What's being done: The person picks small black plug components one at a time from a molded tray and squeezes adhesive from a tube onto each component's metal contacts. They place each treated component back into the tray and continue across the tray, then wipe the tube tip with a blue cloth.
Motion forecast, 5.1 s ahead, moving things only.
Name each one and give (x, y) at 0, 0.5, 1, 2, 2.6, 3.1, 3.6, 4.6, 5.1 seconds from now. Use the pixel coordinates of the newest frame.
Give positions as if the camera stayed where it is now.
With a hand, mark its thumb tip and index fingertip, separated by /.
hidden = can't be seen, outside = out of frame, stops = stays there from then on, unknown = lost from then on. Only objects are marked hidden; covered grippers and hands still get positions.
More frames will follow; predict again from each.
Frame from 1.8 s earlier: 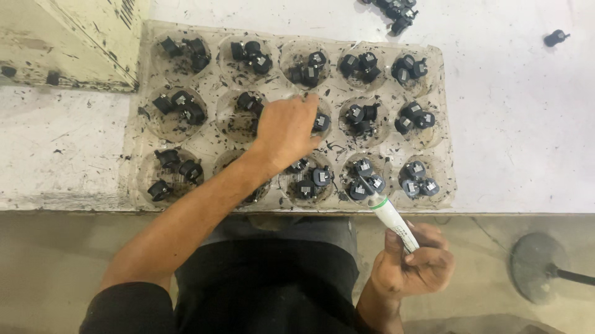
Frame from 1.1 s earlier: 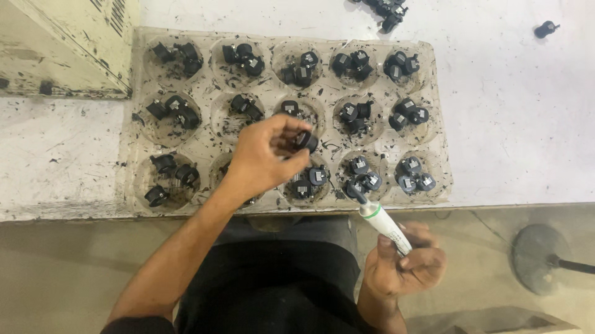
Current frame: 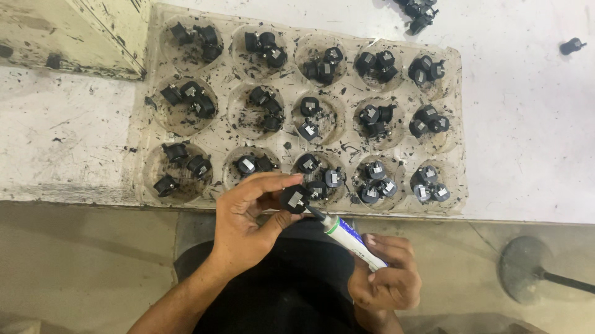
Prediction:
white adhesive tube: (352, 242) (355, 240) (357, 238) (362, 238) (401, 227) (416, 221) (465, 234) (379, 227) (351, 226)
small black plug component: (295, 199) (299, 198) (300, 193) (311, 208) (316, 156) (335, 124) stops
small black plug component: (375, 128) (375, 128) (375, 128) (375, 128) (375, 128) (375, 128) (356, 146) (308, 189) (296, 194)
left hand: (294, 213)/(299, 180) (302, 215)/(306, 178) (303, 211)/(303, 173) (304, 219)/(313, 193) (319, 173)/(318, 143) (337, 134)/(329, 118) (383, 128)/(392, 127) (319, 199)/(319, 179) (303, 206)/(300, 178)
right hand: (357, 241)/(378, 269) (369, 247)/(385, 272) (373, 244)/(388, 267) (372, 238)/(388, 269) (401, 232)/(424, 258) (417, 231)/(436, 254) (466, 246)/(478, 276) (383, 236)/(407, 252) (357, 229)/(379, 249)

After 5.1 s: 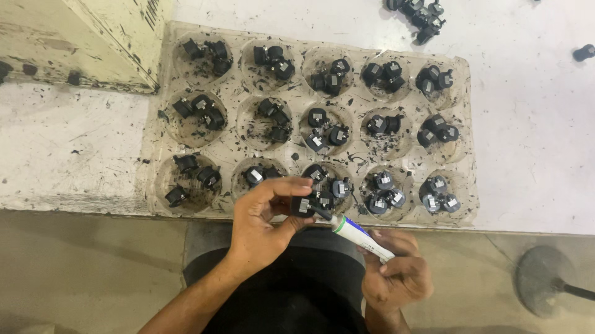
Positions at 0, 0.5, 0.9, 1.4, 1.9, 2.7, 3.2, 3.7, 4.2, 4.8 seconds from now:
white adhesive tube: (359, 238) (359, 242) (359, 244) (359, 244) (366, 238) (363, 242) (369, 237) (464, 249) (457, 247) (453, 246)
small black plug component: (303, 205) (306, 202) (305, 203) (302, 200) (309, 206) (315, 212) (313, 210) (391, 134) (390, 149) (385, 148)
left hand: (311, 217)/(308, 190) (305, 213)/(308, 184) (308, 218)/(308, 185) (307, 216)/(305, 184) (313, 221)/(311, 188) (308, 224)/(316, 201) (307, 219)/(318, 197) (385, 144)/(391, 122) (379, 143)/(394, 140) (376, 130)/(382, 113)
right hand: (365, 240)/(388, 261) (363, 242)/(386, 273) (370, 243)/(388, 275) (371, 245)/(388, 275) (372, 241)/(391, 273) (371, 239)/(390, 272) (377, 238)/(399, 267) (466, 258)/(484, 287) (457, 258)/(476, 284) (454, 255)/(470, 281)

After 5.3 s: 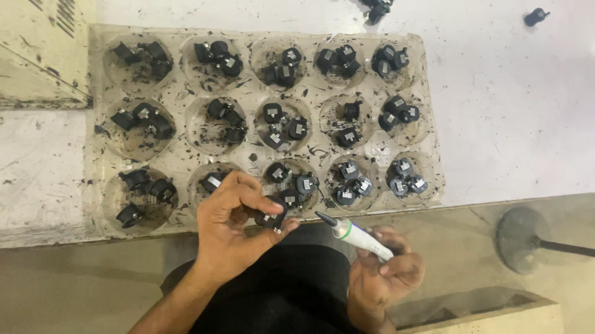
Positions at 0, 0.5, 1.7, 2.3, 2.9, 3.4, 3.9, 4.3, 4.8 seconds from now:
white adhesive tube: (360, 239) (330, 252) (331, 248) (340, 241) (337, 241) (338, 242) (407, 239) (426, 242) (425, 240)
small black plug component: (271, 214) (262, 216) (262, 212) (271, 213) (279, 220) (280, 220) (299, 177) (337, 117) hidden
left hand: (295, 224)/(282, 201) (275, 230)/(267, 196) (268, 228)/(269, 192) (281, 231)/(276, 196) (279, 235)/(286, 204) (274, 230)/(284, 205) (303, 196)/(302, 162) (330, 128)/(326, 110) (341, 103)/(350, 94)
right hand: (362, 246)/(386, 264) (332, 253)/(355, 278) (346, 249)/(361, 277) (347, 245)/(367, 272) (344, 237)/(363, 271) (344, 239)/(366, 270) (414, 248)/(434, 272) (432, 254)/(448, 279) (430, 252)/(442, 277)

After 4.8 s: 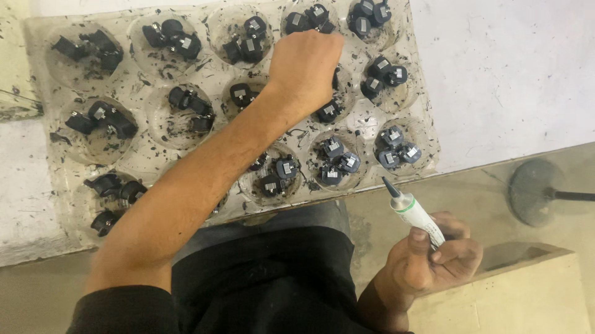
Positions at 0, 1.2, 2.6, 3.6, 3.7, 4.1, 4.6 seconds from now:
white adhesive tube: (416, 216) (327, 238) (318, 212) (322, 215) (323, 214) (320, 215) (381, 209)
small black plug component: (335, 80) (254, 210) (248, 185) (263, 200) (263, 199) (261, 199) (259, 171)
left hand: (316, 73)/(325, 61) (268, 222)/(252, 185) (250, 200)/(245, 166) (262, 214)/(266, 185) (261, 213)/(265, 184) (256, 210)/(264, 184) (264, 192)/(257, 154)
right hand: (421, 228)/(437, 253) (334, 240)/(365, 257) (328, 209)/(350, 236) (330, 211)/(352, 244) (331, 210)/(353, 242) (327, 211)/(351, 241) (385, 214)/(410, 238)

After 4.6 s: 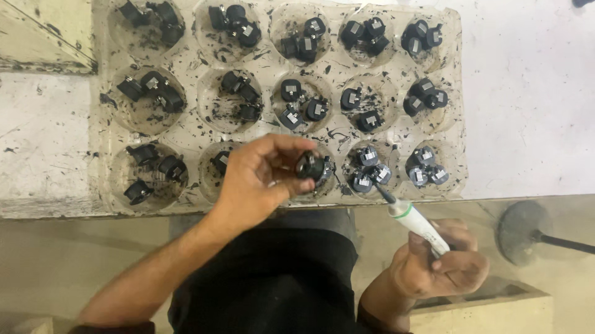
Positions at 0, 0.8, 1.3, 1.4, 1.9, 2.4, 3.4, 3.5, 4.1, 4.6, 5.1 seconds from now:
white adhesive tube: (416, 224) (430, 229) (452, 229) (458, 230) (464, 239) (403, 233) (345, 241) (344, 241) (341, 240) (342, 241) (349, 239)
small black plug component: (311, 167) (385, 91) (380, 90) (379, 90) (374, 89) stops
small black plug component: (436, 98) (436, 98) (436, 98) (436, 98) (392, 131) (320, 183) (283, 204) (283, 204) (278, 202) (283, 201) (294, 211)
left hand: (311, 188)/(312, 151) (377, 74)/(379, 79) (381, 74)/(387, 81) (413, 90)/(429, 83) (449, 94)/(464, 84) (343, 194)/(335, 169) (283, 219)/(287, 185) (284, 218)/(286, 182) (282, 220)/(282, 181) (289, 218)/(287, 181) (293, 223)/(298, 192)
right hand: (422, 229)/(442, 255) (433, 235)/(450, 262) (453, 238)/(470, 263) (460, 238)/(476, 263) (469, 248)/(478, 272) (402, 237)/(424, 258) (356, 240)/(376, 268) (356, 239)/(377, 266) (357, 240)/(375, 266) (357, 240)/(376, 268) (359, 236)/(379, 269)

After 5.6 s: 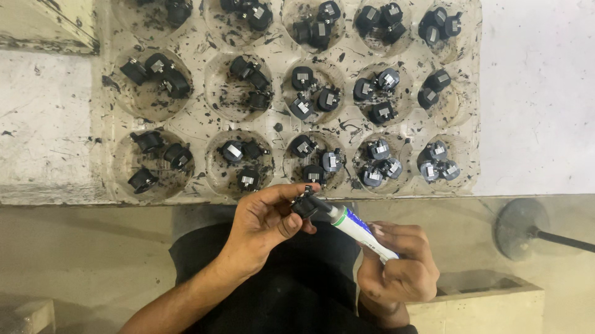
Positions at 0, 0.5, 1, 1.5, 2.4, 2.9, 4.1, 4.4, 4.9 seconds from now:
white adhesive tube: (360, 232) (363, 230) (441, 258) (444, 252) (438, 265) (416, 242) (372, 249) stops
small black plug component: (304, 205) (302, 202) (403, 119) (459, 110) (452, 112) stops
small black plug component: (428, 97) (428, 97) (428, 97) (432, 98) (440, 99) (357, 178) (316, 208) (313, 206) (313, 202)
left hand: (297, 217)/(307, 187) (291, 208)/(305, 187) (395, 138)/(406, 103) (438, 104)/(447, 97) (432, 105)/(429, 82) (355, 198)/(355, 153) (316, 225)/(322, 188) (313, 223)/(319, 186) (317, 220)/(317, 183)
right hand: (372, 230)/(391, 263) (375, 233)/(398, 264) (449, 258)/(467, 285) (449, 257)/(464, 285) (445, 270)/(458, 289) (413, 246)/(439, 270) (382, 246)/(403, 282) stops

